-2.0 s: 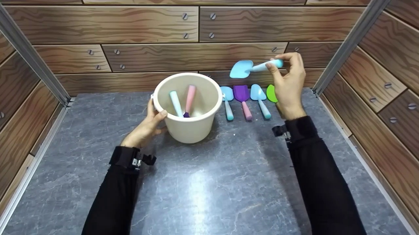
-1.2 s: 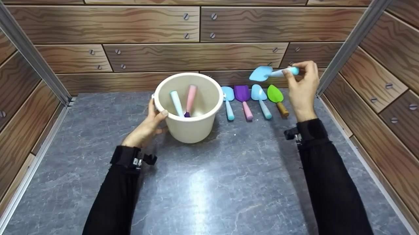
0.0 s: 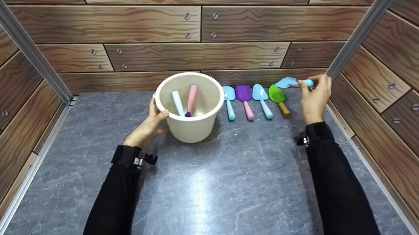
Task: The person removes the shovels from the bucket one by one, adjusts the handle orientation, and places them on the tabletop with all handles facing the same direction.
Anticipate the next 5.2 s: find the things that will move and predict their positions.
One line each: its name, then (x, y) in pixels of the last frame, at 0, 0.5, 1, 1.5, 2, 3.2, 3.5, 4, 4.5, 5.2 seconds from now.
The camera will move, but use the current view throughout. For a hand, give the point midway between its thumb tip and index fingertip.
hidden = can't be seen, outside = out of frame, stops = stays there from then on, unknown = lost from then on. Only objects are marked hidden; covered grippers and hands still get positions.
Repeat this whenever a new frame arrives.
light blue toy shovel: (296, 83) (302, 87) (304, 94) (304, 98) (297, 101) (294, 97) (290, 93) (292, 96) (293, 100) (293, 100)
right hand: (308, 84) (312, 88) (314, 94) (313, 101) (303, 109) (297, 100) (290, 93) (272, 82) (249, 79) (219, 84)

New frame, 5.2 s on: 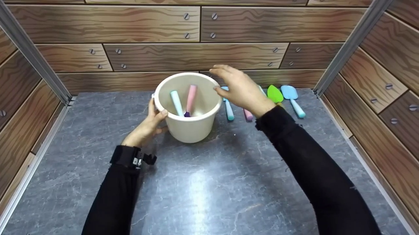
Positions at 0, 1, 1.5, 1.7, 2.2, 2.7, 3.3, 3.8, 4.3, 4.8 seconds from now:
light blue toy shovel: (177, 106) (177, 106) (177, 105) (174, 106) (170, 109) (173, 106) (179, 93) (183, 91) (199, 89) (217, 87)
right hand: (218, 84) (192, 100) (184, 111) (180, 107) (177, 114) (179, 104) (187, 90) (193, 89) (212, 87) (232, 87)

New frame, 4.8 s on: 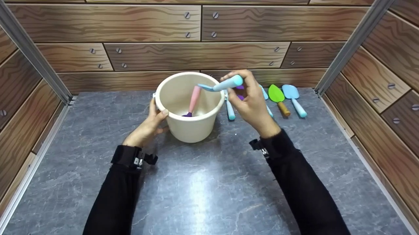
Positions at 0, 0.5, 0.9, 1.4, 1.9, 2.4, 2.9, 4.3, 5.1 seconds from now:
light blue toy shovel: (219, 87) (235, 90) (247, 94) (253, 101) (252, 109) (247, 118) (241, 125) (238, 141) (238, 143)
right hand: (234, 87) (250, 92) (264, 96) (268, 104) (266, 111) (258, 120) (252, 126) (243, 159) (241, 165)

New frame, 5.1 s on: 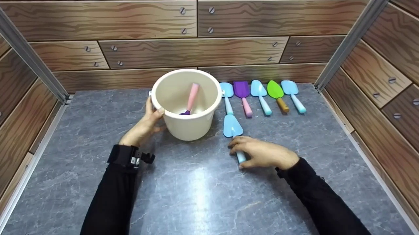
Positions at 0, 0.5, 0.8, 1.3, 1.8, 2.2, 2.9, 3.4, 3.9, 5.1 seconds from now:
right hand: (240, 162) (239, 144) (239, 137) (236, 123) (226, 111) (216, 102) (199, 99) (199, 109) (204, 112) (205, 114)

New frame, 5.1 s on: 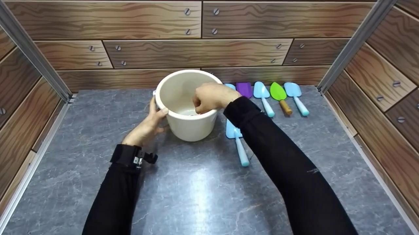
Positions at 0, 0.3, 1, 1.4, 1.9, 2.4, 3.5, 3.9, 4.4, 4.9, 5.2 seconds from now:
purple toy shovel with pink handle: (197, 111) (195, 112) (188, 102) (189, 100) (193, 92) (202, 81) (234, 78) (247, 82) (262, 87) (268, 98) (269, 106)
right hand: (208, 115) (204, 116) (195, 96) (197, 91) (203, 82) (216, 71) (256, 73) (270, 77) (284, 85) (288, 97) (285, 104)

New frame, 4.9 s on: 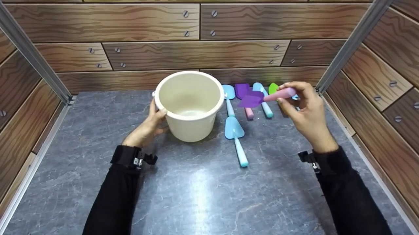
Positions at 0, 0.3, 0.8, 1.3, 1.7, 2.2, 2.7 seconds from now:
purple toy shovel with pink handle: (266, 99) (267, 106) (268, 115) (265, 122) (263, 128) (261, 134) (258, 137)
right hand: (286, 97) (283, 104) (281, 112) (276, 124) (269, 135) (265, 147) (263, 155)

